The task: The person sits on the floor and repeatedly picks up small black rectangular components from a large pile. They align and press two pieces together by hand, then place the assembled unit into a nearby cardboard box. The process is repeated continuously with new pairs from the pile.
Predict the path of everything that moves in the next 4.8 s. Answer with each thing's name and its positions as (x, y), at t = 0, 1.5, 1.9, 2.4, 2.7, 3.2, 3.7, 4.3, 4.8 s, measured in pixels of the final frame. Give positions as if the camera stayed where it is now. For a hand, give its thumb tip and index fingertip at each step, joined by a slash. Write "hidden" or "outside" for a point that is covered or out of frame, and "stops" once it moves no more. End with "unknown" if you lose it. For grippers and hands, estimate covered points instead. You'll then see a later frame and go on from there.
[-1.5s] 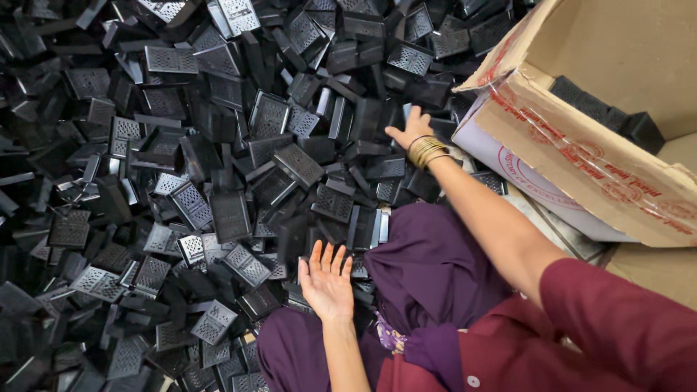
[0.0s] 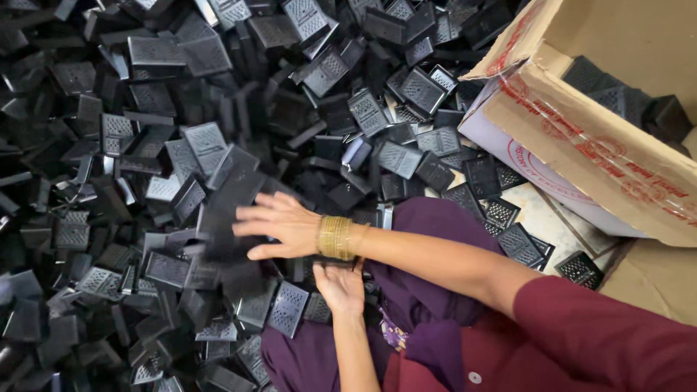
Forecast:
black perforated plastic casing half: hidden (336, 278) (330, 297) (326, 304) (325, 305) (328, 296) (318, 307) (329, 251) (354, 275)
black plastic casing half: hidden hidden hidden hidden hidden (345, 144) (452, 220) (432, 233) (371, 266)
left hand: (313, 260)/(330, 240) (310, 297)/(309, 277) (325, 289)/(292, 277) (311, 301)/(297, 270) (301, 300)/(299, 269) (288, 295)/(308, 265) (283, 300)/(296, 285) (326, 263)/(320, 262) (324, 273)/(334, 242)
right hand: (253, 244)/(242, 213) (346, 248)/(336, 236) (359, 261)/(347, 248) (358, 125)/(365, 120) (368, 116)/(371, 97) (345, 152)/(337, 143) (449, 208)/(436, 198) (438, 256)/(437, 211) (377, 292)/(366, 256)

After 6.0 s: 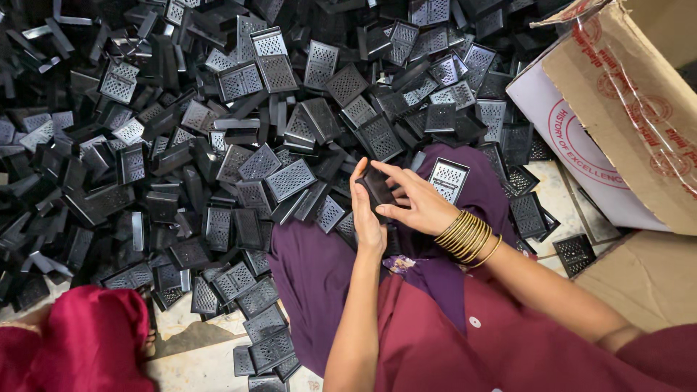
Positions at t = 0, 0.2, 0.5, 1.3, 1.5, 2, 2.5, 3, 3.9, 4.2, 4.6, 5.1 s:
black perforated plastic casing half: (374, 193) (376, 194) (379, 196) (352, 218) (365, 217) hidden hidden hidden hidden hidden hidden hidden
black plastic casing half: (379, 187) (380, 190) (382, 194) (355, 214) (366, 213) hidden hidden hidden hidden hidden hidden hidden
black perforated plastic casing half: (448, 180) (448, 180) (448, 180) (448, 180) (448, 180) (448, 180) (393, 201) (370, 191) (364, 197) (365, 197) (366, 200) (368, 224)
black plastic casing half: (440, 119) (440, 119) (440, 119) (440, 119) (440, 119) (440, 119) (426, 126) (412, 133) (374, 187) (374, 187) (373, 190) (370, 218)
left hand: (354, 185)/(364, 161) (360, 186)/(369, 162) (357, 182)/(354, 161) (299, 210)/(334, 218) (319, 207)/(346, 210) (349, 182)/(365, 182) (366, 178)/(392, 168) (336, 180)/(349, 157) (345, 177)/(353, 152) (346, 177)/(353, 152) (345, 177)/(354, 153) (314, 195)/(343, 211)
right hand: (380, 212)/(376, 164) (379, 215)/(375, 167) (381, 219)/(371, 167) (377, 235)/(378, 217) (387, 230)/(395, 216) (461, 178)/(465, 159) (421, 126)/(441, 116) (411, 151)/(424, 123) (375, 200)/(371, 159) (374, 198)/(369, 159) (373, 203)/(367, 165) (378, 233)/(369, 204)

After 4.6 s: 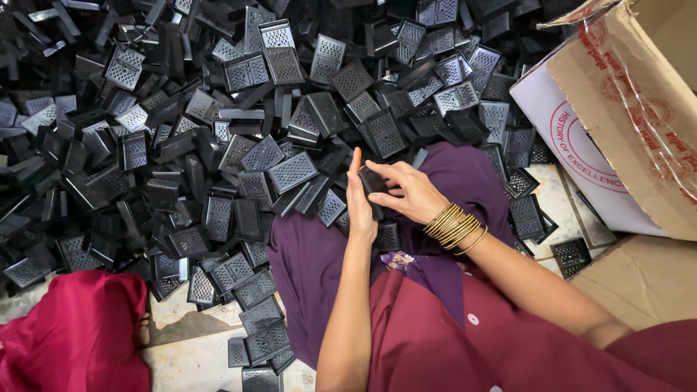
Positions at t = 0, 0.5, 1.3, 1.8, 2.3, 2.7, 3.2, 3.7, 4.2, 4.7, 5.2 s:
black perforated plastic casing half: (371, 191) (370, 215) outside hidden hidden hidden hidden hidden hidden hidden hidden
black plastic casing half: (376, 185) (372, 212) outside hidden hidden hidden hidden hidden hidden hidden hidden
black plastic casing half: hidden hidden hidden (429, 133) (356, 189) (362, 187) (374, 186) stops
black perforated plastic casing half: hidden hidden hidden hidden (431, 193) (442, 174) (380, 180) (378, 185) (380, 184) (385, 180) (379, 182)
left hand: (348, 172)/(357, 149) (316, 189)/(344, 206) (318, 184)/(335, 174) (354, 174)/(367, 159) (329, 176)/(349, 151) (327, 174)/(349, 149) (351, 172)/(371, 155) stops
right hand: (374, 199)/(370, 161) (379, 229)/(371, 199) (476, 134)/(480, 107) (437, 152)/(436, 130) (437, 178)/(426, 169) (436, 194)/(455, 163) (380, 201)/(379, 149) (379, 210)/(375, 159) (378, 206)/(380, 159) stops

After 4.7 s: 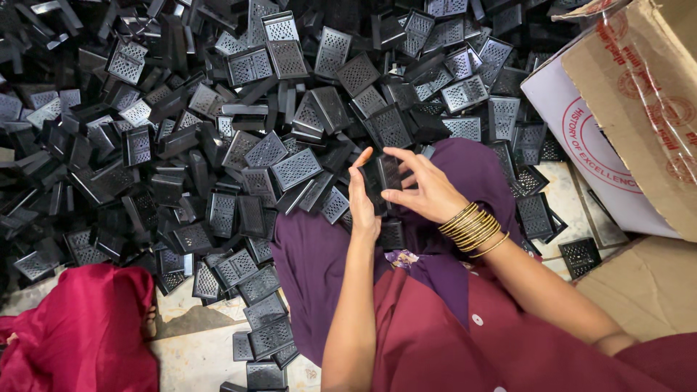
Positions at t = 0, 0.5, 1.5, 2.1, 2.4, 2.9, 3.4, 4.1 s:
black plastic casing half: (374, 186) (378, 186) (378, 188) (381, 189) (382, 189) (384, 185) (373, 211) (375, 194)
black perforated plastic casing half: (390, 176) (384, 178) (381, 184) (384, 186) (385, 186) (386, 184) (375, 209) (376, 191)
left hand: (350, 169)/(371, 152) (354, 167)/(376, 151) (352, 168)/(376, 153) (357, 172)/(378, 156) (362, 171)/(376, 152) (376, 173)/(356, 146) (309, 195)/(340, 207) (317, 193)/(349, 187)
right hand: (385, 200)/(387, 151) (382, 198)/(384, 152) (378, 205)/(381, 160) (381, 209)/(381, 164) (383, 209)/(381, 163) (394, 196)/(391, 173) (383, 223)/(382, 204) (397, 208)/(404, 198)

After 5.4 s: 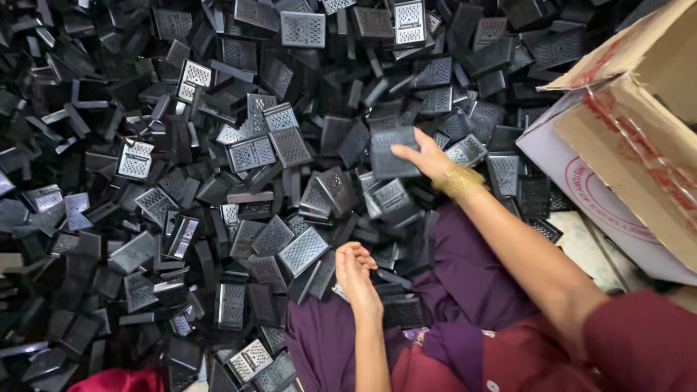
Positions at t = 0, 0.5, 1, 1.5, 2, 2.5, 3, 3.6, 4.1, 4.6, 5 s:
black plastic casing half: hidden hidden (452, 242) (453, 238) (396, 270) (406, 234) (392, 259) (394, 263) (388, 285) (566, 150) hidden
black perforated plastic casing half: hidden hidden hidden hidden (372, 272) (376, 259) (385, 265) (388, 266) (387, 287) (566, 150) hidden
black perforated plastic casing half: hidden (460, 303) (460, 303) (460, 303) (460, 303) (460, 303) (460, 303) (460, 303) (460, 303) (460, 303) (438, 254)
left hand: (349, 249)/(358, 245) (350, 241)/(355, 234) (347, 256)/(334, 236) (366, 247)/(363, 234) (343, 254)/(367, 226) (343, 254)/(359, 224) (360, 253)/(368, 223) (366, 255)/(375, 227) (334, 260)/(362, 280) (288, 286)/(301, 274) (350, 258)/(326, 246)
right hand: (389, 150)/(388, 135) (462, 240)/(459, 209) (479, 260)/(461, 235) (471, 260)/(458, 229) (409, 294)/(389, 260) (412, 265)/(409, 218) (397, 287)/(387, 233) (395, 288)/(384, 238) (400, 306)/(386, 273) (548, 160)/(529, 161) (431, 265)/(447, 237)

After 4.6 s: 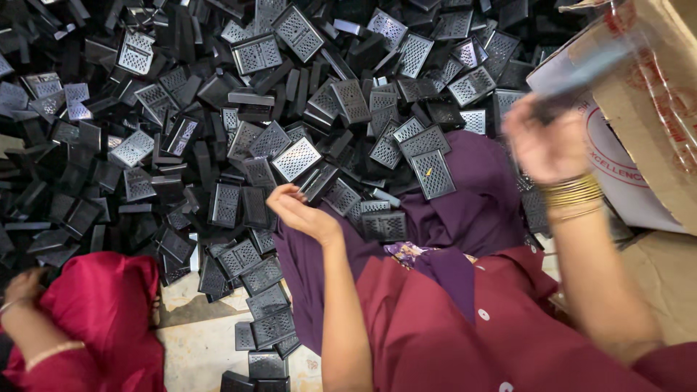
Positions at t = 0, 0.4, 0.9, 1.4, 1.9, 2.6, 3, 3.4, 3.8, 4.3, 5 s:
black perforated plastic casing half: (432, 174) (428, 166) (457, 168) (450, 163) (383, 169) (382, 174) (382, 178) (379, 178) (365, 202) outside hidden
black plastic casing half: hidden hidden hidden (322, 173) (370, 177) (374, 179) (375, 182) (374, 181) (362, 206) outside hidden
black perforated plastic casing half: (425, 144) (425, 144) (425, 144) (425, 144) (425, 144) (425, 144) (425, 144) (425, 144) (425, 144) (425, 144) (461, 163)
left hand: (280, 195)/(294, 187) (344, 181)/(322, 167) (330, 178)/(304, 183) (343, 172)/(311, 164) (344, 173)/(355, 149) (354, 171)/(365, 147) (355, 172)/(367, 150) (346, 173)/(360, 151) (308, 190)/(337, 205) (296, 190)/(325, 176) (346, 157)/(339, 145)
right hand: (556, 86)/(537, 88) (421, 193)/(441, 169) (463, 169)/(463, 150) (452, 186)/(447, 142) (391, 192)/(392, 145) (383, 196)/(380, 143) (382, 202)/(378, 152) (383, 200)/(384, 147) (380, 224)/(378, 203) (484, 151)/(473, 118) (463, 168)/(459, 140)

